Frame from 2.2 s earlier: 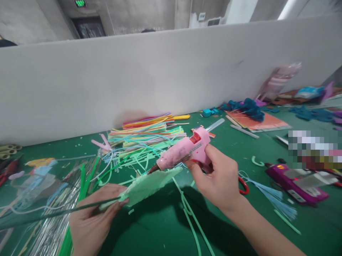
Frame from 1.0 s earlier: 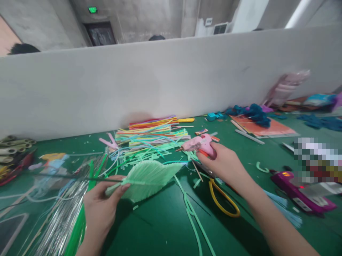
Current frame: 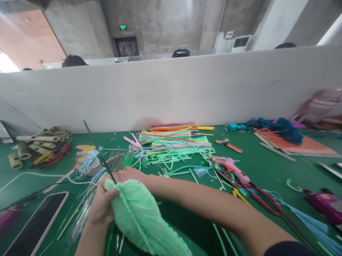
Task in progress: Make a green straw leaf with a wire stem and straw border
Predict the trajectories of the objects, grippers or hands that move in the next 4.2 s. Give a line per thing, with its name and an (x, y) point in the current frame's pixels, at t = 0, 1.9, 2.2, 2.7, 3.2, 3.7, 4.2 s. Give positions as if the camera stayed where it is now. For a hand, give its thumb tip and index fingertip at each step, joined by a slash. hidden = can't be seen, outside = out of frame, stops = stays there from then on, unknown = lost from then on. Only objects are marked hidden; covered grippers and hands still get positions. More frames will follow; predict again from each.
light green pipe-cleaner leaf with wire stem: (140, 220) (161, 207) (161, 207) (161, 206) (163, 199) (163, 194) (162, 195)
bright green pipe cleaner: hidden hidden hidden (127, 163) (175, 82) (197, 166) (195, 167)
left hand: (118, 187)/(117, 186) (152, 188)/(146, 189) (152, 188)/(145, 189) (153, 189)/(148, 191) (156, 188)/(152, 189) (158, 188)/(154, 188) (157, 188)/(154, 186)
right hand: (115, 187)/(119, 188) (149, 142)/(147, 136) (143, 150)/(141, 145) (141, 150)/(138, 144) (165, 78)/(158, 78) (192, 169)/(187, 171) (190, 170)/(185, 173)

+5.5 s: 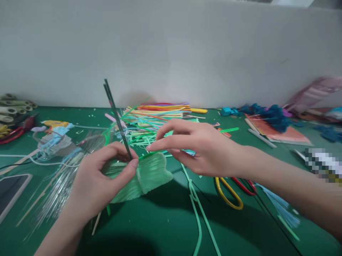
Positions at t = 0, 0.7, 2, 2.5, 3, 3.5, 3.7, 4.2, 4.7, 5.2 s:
bright green pipe cleaner: (184, 144) (185, 126) (181, 137) (182, 140) (183, 142) (180, 142) (181, 143) (183, 144) (183, 148) (181, 151)
left hand: (136, 160)/(135, 161) (132, 160)/(132, 154) (132, 157)/(128, 159) (132, 158)/(129, 159) (132, 158)/(129, 160) (138, 160)/(133, 134) (146, 157)/(144, 149) (142, 156)/(143, 154) (141, 156)/(144, 152) (138, 157)/(142, 151)
right hand: (174, 147)/(151, 152) (170, 149)/(143, 156) (158, 142)/(149, 147) (159, 142)/(150, 150) (161, 146)/(153, 150) (163, 149)/(154, 147) (162, 149)/(156, 151) (164, 147)/(165, 148) (164, 148)/(166, 151) (164, 150)/(164, 153)

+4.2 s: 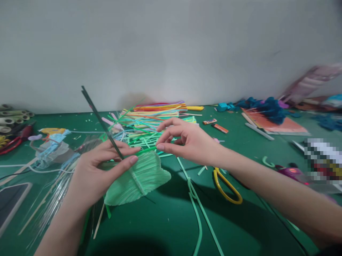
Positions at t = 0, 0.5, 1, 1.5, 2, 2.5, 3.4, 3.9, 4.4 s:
light green pipe-cleaner leaf with wire stem: (138, 178) (140, 178) (139, 177) (139, 178) (138, 179) (138, 179) (136, 184) (135, 184) (134, 186)
bright green pipe cleaner: (176, 143) (177, 148) (175, 150) (173, 156) (158, 155) (157, 153) (175, 160) (173, 157) (165, 156)
left hand: (137, 158)/(138, 156) (136, 158)/(138, 154) (133, 159)/(137, 153) (134, 159)/(137, 154) (133, 159)/(137, 155) (134, 160)/(137, 156) (139, 171)/(140, 153) stops
right hand: (158, 148)/(160, 148) (158, 148)/(160, 151) (158, 151)/(159, 153) (158, 155)/(159, 157) (162, 158)/(161, 158) (158, 161)/(161, 159) (175, 131)/(174, 131) (143, 130)/(150, 140) (144, 166)/(136, 165)

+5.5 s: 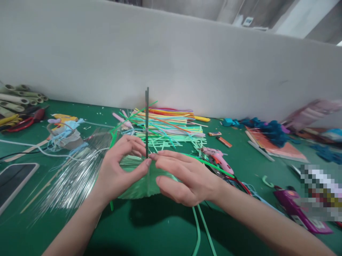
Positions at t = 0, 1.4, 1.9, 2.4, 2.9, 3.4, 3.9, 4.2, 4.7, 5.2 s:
light green pipe-cleaner leaf with wire stem: (145, 183) (148, 182) (149, 182) (150, 182) (151, 182) (154, 182) (155, 183) (156, 183) (154, 182) (149, 176)
bright green pipe cleaner: (191, 156) (176, 156) (181, 155) (184, 158) (184, 161) (191, 161) (192, 163) (191, 162) (196, 163) (182, 145)
left hand: (149, 158)/(146, 159) (151, 163)/(147, 149) (151, 162)/(150, 142) (155, 161)/(150, 143) (157, 162)/(152, 142) (157, 159)/(149, 137) (160, 161)/(155, 136) (164, 159)/(157, 137) (164, 155)/(157, 135) (152, 150)/(140, 128)
right hand: (161, 181)/(160, 187) (152, 160)/(153, 164) (159, 157)/(157, 160) (163, 159)/(162, 163) (166, 161)/(164, 163) (176, 159)/(171, 159) (171, 161)/(170, 163) (177, 158)/(171, 163) (239, 122)/(233, 137) (225, 169)/(217, 173)

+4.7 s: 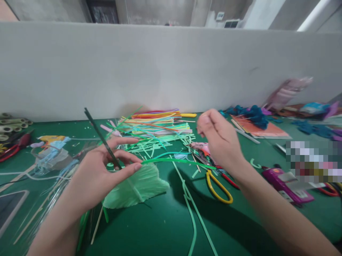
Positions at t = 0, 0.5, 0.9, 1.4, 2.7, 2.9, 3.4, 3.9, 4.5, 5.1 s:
light green pipe-cleaner leaf with wire stem: (135, 186) (133, 182) (146, 180) (150, 177) (151, 177) (151, 177) (151, 176) (144, 170) (152, 165) (151, 168)
pink hot glue gun: (203, 149) (203, 149) (203, 149) (203, 149) (203, 149) (203, 149) (204, 148) (206, 148) (231, 134) (191, 141)
bright green pipe cleaner: (174, 161) (163, 146) (173, 144) (170, 144) (165, 142) (157, 152) (158, 148) (156, 128) (156, 119) (164, 129)
left hand: (141, 160)/(136, 141) (131, 156)/(120, 138) (140, 162)/(130, 153) (142, 164)/(133, 156) (142, 162)/(129, 145) (142, 163)/(130, 146) (142, 162)/(129, 142) (128, 152)/(116, 141) (129, 157)/(116, 150) (133, 164)/(122, 155)
right hand: (202, 117)/(201, 131) (201, 162)/(196, 166) (159, 162)/(158, 158) (167, 151)/(164, 149) (169, 147)/(165, 142) (160, 153)/(158, 150) (160, 146)/(157, 144) (205, 154)/(219, 153) (224, 143)/(240, 139) (190, 153)/(206, 149)

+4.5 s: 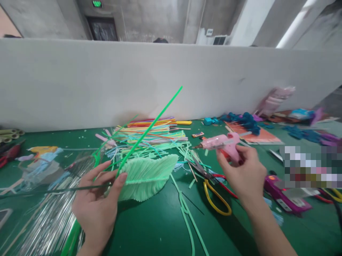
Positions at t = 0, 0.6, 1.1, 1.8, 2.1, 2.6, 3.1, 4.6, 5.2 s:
pink hot glue gun: (223, 144) (184, 153) (181, 152) (182, 150) (184, 150) (184, 150) (184, 151) (187, 152) (191, 152)
bright green pipe cleaner: (150, 130) (157, 140) (159, 141) (167, 135) (162, 139) (162, 137) stops
left hand: (122, 170)/(108, 163) (125, 177)/(114, 168) (127, 178)/(117, 170) (128, 178)/(122, 175) (128, 178)/(120, 174) (127, 179)/(121, 175) (127, 178)/(121, 175) (128, 177)/(117, 169) (127, 178)/(116, 168)
right hand: (218, 152)/(233, 147) (183, 165)/(197, 161) (179, 162)/(195, 159) (180, 162)/(195, 157) (183, 162)/(197, 157) (183, 162)/(197, 158) (183, 162)/(197, 158) (186, 163)/(200, 158) (188, 162)/(203, 158)

